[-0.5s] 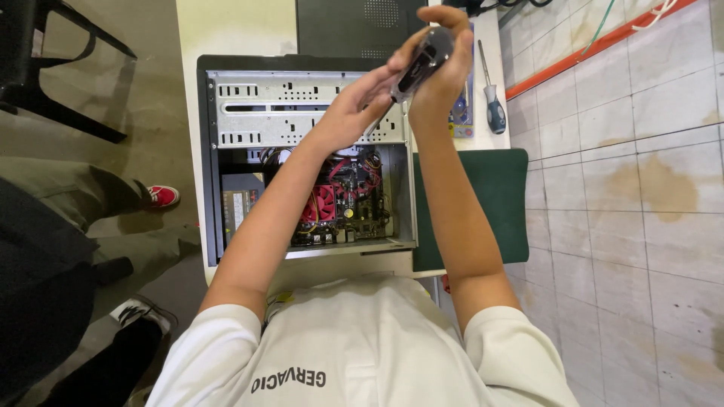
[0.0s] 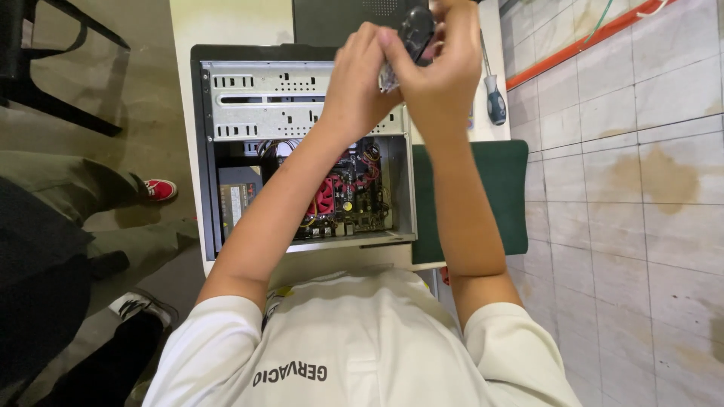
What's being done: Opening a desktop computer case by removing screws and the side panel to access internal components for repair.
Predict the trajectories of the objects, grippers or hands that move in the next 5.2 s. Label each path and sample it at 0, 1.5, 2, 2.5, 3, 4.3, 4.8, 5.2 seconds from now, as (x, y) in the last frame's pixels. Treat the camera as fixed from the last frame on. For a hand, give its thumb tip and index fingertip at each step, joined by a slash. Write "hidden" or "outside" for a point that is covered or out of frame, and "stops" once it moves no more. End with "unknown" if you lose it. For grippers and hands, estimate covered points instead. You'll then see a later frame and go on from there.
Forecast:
long black-handled screwdriver: (405, 52) (562, 99) (601, 203) (463, 219) (445, 217) stops
left hand: (406, 84)/(399, 44) (410, 133)/(419, 132) (444, 126)/(440, 139) (442, 166)/(441, 161) (424, 181)/(423, 178) (387, 203)/(383, 198) (360, 197)/(366, 189) (241, 194)/(246, 185)
right hand: (385, 31)/(424, 23) (642, 59)/(721, 26) (654, 211)/(669, 215) (486, 226)/(493, 233) (429, 190)/(428, 178) (423, 117)/(426, 115) (423, 123)/(424, 122) (437, 116)/(447, 101)

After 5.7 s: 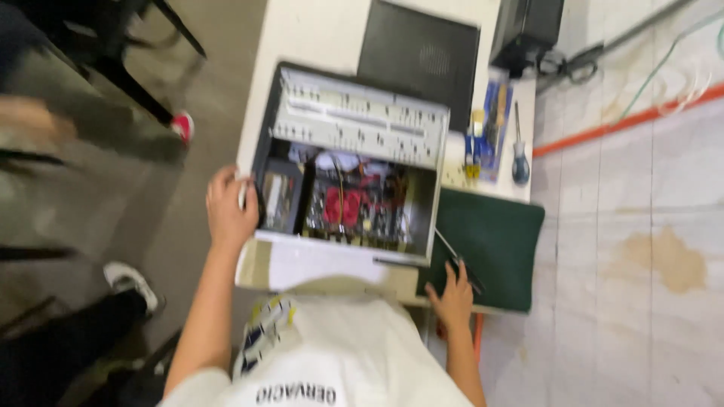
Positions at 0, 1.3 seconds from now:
long black-handled screwdriver: (457, 260) (409, 178)
left hand: (251, 187)/(249, 181) (253, 186)/(251, 165)
right hand: (430, 285)/(449, 264) (436, 178)/(457, 167)

